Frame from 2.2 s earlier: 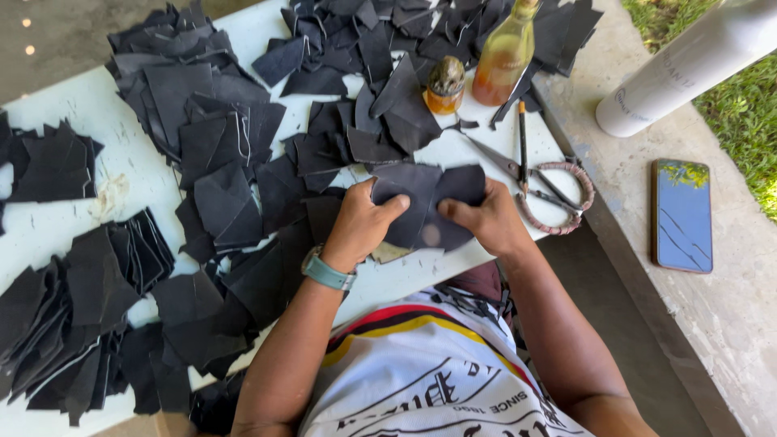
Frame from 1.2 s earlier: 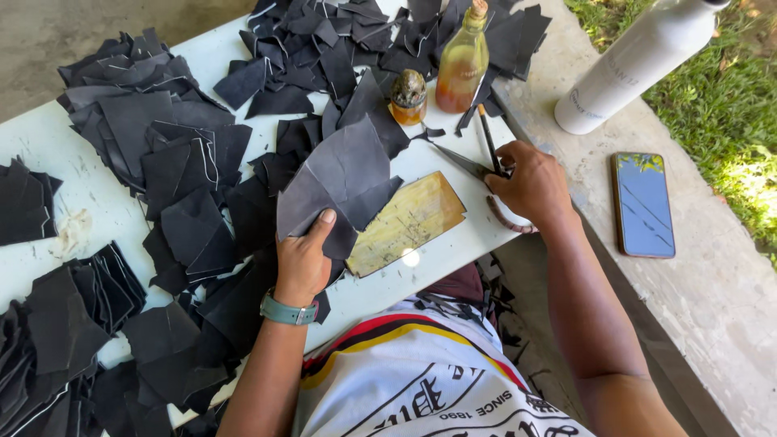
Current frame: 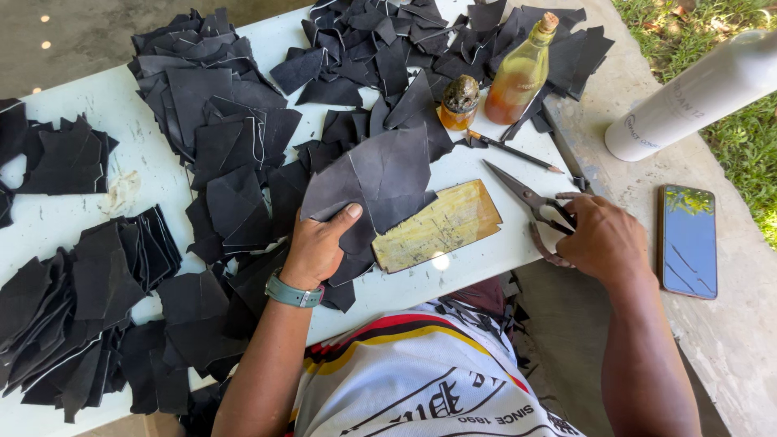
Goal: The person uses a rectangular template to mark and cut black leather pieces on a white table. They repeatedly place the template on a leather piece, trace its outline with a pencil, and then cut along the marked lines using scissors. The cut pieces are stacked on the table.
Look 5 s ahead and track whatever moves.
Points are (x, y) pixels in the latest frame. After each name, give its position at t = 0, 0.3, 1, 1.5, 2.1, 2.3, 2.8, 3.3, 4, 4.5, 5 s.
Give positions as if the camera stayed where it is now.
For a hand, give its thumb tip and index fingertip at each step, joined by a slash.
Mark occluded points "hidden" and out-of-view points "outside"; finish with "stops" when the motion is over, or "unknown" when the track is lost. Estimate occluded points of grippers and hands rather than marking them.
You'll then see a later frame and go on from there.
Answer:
black patchwork leather sheet: (370, 185) (368, 154) (386, 143) (389, 140) (407, 162) (406, 163) (420, 178) (410, 198) (415, 251) (431, 212) (441, 194)
scissors with wrapped handles: (537, 206) (569, 219) (460, 221) (457, 218) (467, 214) (466, 213) (479, 207) (497, 184) (485, 171) (517, 178) (517, 178)
left hand: (356, 209)/(355, 186) (354, 189)/(349, 165) (372, 183)/(370, 171) (374, 179)/(372, 166) (391, 196)/(390, 182) (392, 194)/(391, 178) (404, 210)/(407, 202) (397, 223)/(397, 203) (393, 250)/(395, 228) (247, 178)/(238, 164) (256, 129)/(226, 85)
right hand: (568, 243)/(572, 210) (526, 243)/(536, 239) (434, 234)/(445, 236) (434, 226)/(442, 242) (444, 217)/(448, 234) (441, 217)/(446, 237) (452, 214)/(450, 220) (472, 196)/(482, 207) (481, 219)/(475, 183) (450, 225)/(448, 208) (455, 206)/(455, 189)

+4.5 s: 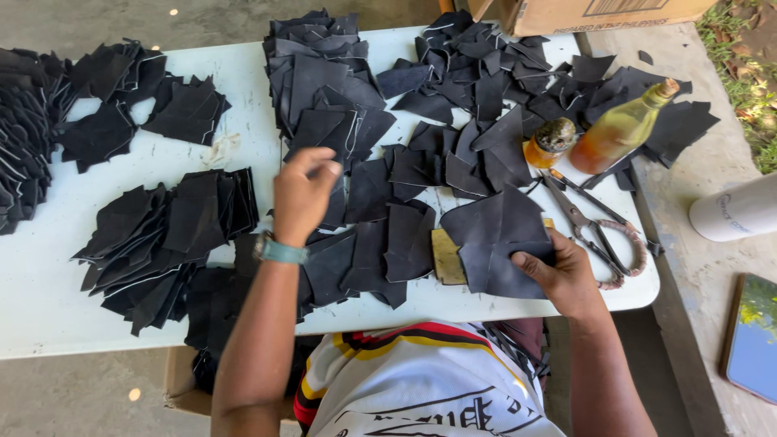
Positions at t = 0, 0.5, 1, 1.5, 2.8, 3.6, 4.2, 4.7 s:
black patchwork leather sheet: (498, 240) (511, 226) (508, 229) (512, 229) (509, 231) stops
stack of black leather pieces: (323, 131) (323, 131) (342, 127) (331, 130) (341, 138) (328, 76) (344, 149) (341, 151)
left hand: (340, 169)/(335, 155) (352, 128)/(339, 84) (340, 130)/(314, 85) (316, 136)/(301, 104) (340, 128)/(351, 106) (315, 72)/(303, 33) (345, 130)/(367, 107) (352, 134)/(366, 104)
right hand: (515, 258)/(515, 241) (523, 240)/(526, 225) (520, 243)/(523, 223) (520, 242)/(524, 225) (519, 244)/(523, 229) stops

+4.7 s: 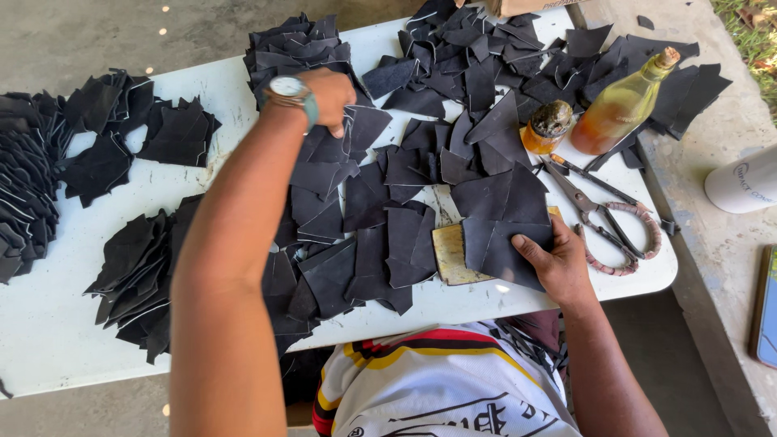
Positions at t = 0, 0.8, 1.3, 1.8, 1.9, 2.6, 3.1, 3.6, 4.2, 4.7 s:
black patchwork leather sheet: (504, 225) (500, 215) (471, 199) (476, 192) (472, 194) (447, 196) (433, 195) (424, 222) stops
stack of black leather pieces: (325, 155) (149, 161) (88, 241) (22, 270) (50, 280) (132, 276) (119, 293) stops
left hand: (337, 136)/(349, 103) (146, 147)/(124, 102) (80, 225)/(58, 180) (18, 246)/outside (33, 260)/outside (137, 261)/(113, 233) (103, 231)/(68, 215) (344, 202)/(388, 199) (329, 198)/(394, 191) (324, 197)/(393, 191)
right hand: (515, 239)/(519, 221) (511, 230)/(515, 215) (489, 218)/(488, 195) (493, 214)/(494, 194) (487, 213)/(486, 193) (470, 225)/(466, 192) (455, 223)/(451, 192) (453, 244)/(446, 213) (491, 212)/(450, 208) (499, 209)/(449, 209)

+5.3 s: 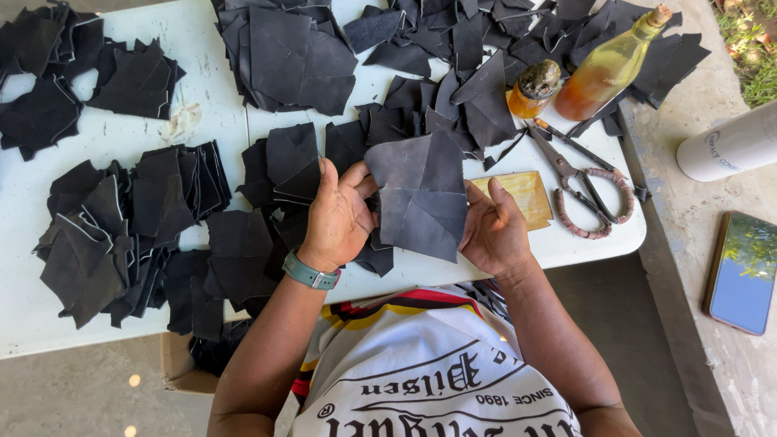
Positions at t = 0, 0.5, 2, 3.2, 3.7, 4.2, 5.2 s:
black patchwork leather sheet: (419, 194) (428, 207) (510, 212) (324, 61) stops
left hand: (319, 158)/(390, 156) (398, 173)/(393, 188) (522, 189)/(541, 157) (290, 69)/(258, 40) (485, 131)/(477, 98) (504, 113)/(501, 80) (444, 88)/(451, 65)
right hand: (496, 176)/(442, 178) (486, 204)/(448, 206) (555, 235)/(578, 198) (496, 241)/(507, 201) (490, 226)/(495, 200) (487, 226)/(495, 199) (439, 232)/(456, 184)

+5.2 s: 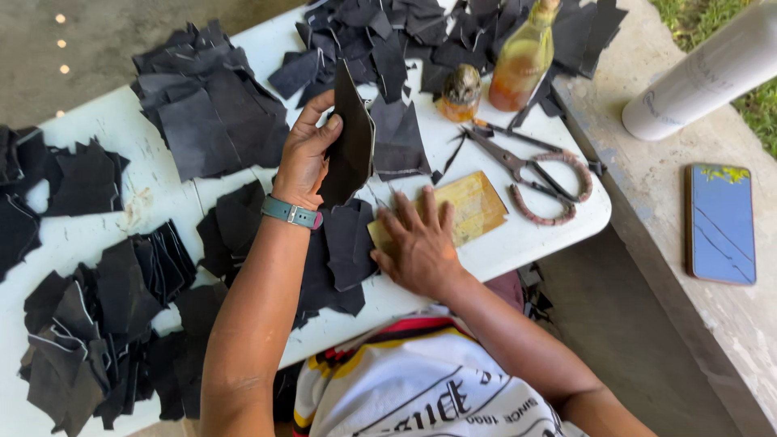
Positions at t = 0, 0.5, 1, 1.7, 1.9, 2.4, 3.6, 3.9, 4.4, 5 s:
pointed black leather piece: (348, 136) (422, 232) (433, 224) (417, 231) (396, 242) (394, 273) (394, 273) (394, 273) (390, 258) (406, 245)
squarish black leather piece: (364, 140) (442, 232) (471, 232) (516, 228) (530, 220) (462, 225) (466, 228) (465, 226) stops
left hand: (339, 122)/(341, 98) (418, 201)/(416, 185) (417, 205)/(416, 198) (409, 224)/(413, 209) (401, 217)/(402, 194) (449, 261)/(452, 206) (448, 236)/(449, 210) (442, 230)/(447, 205) (415, 225)/(420, 202) (412, 211)/(416, 204)
right hand: (378, 257)/(383, 207) (451, 222)/(431, 200) (475, 218)/(470, 215) (543, 218)/(538, 216) (541, 202)/(537, 205) (513, 225)/(505, 190) (475, 252)/(473, 217) (475, 247)/(474, 211) (451, 244)/(451, 210) (451, 243)/(449, 203)

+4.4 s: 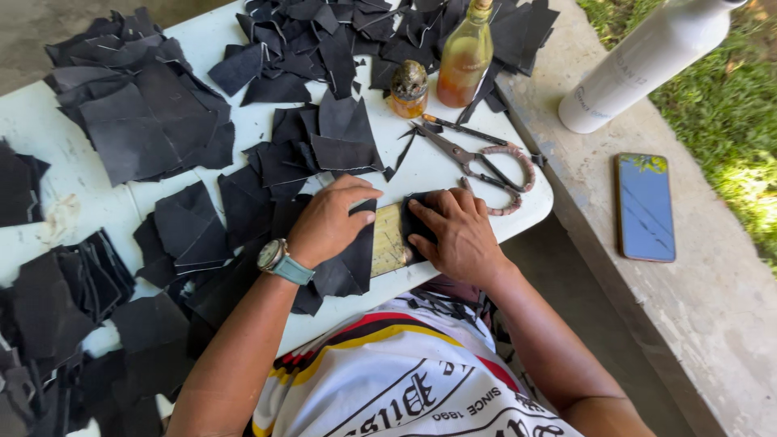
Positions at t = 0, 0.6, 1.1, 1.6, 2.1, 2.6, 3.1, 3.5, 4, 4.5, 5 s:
pointed black leather piece: (350, 255) (367, 241) (373, 229) (372, 233) (375, 235) (375, 233) (375, 230) (374, 232) (374, 230) (372, 232) (370, 220)
left hand: (375, 220)/(379, 195) (372, 205)/(376, 197) (370, 193)/(373, 186) (372, 201)/(375, 190) (374, 202)/(375, 194) (375, 199)/(376, 191) (375, 196)/(374, 189) (374, 198)/(374, 190) (374, 197)/(374, 191) (374, 197)/(374, 187) (392, 257)/(404, 228)

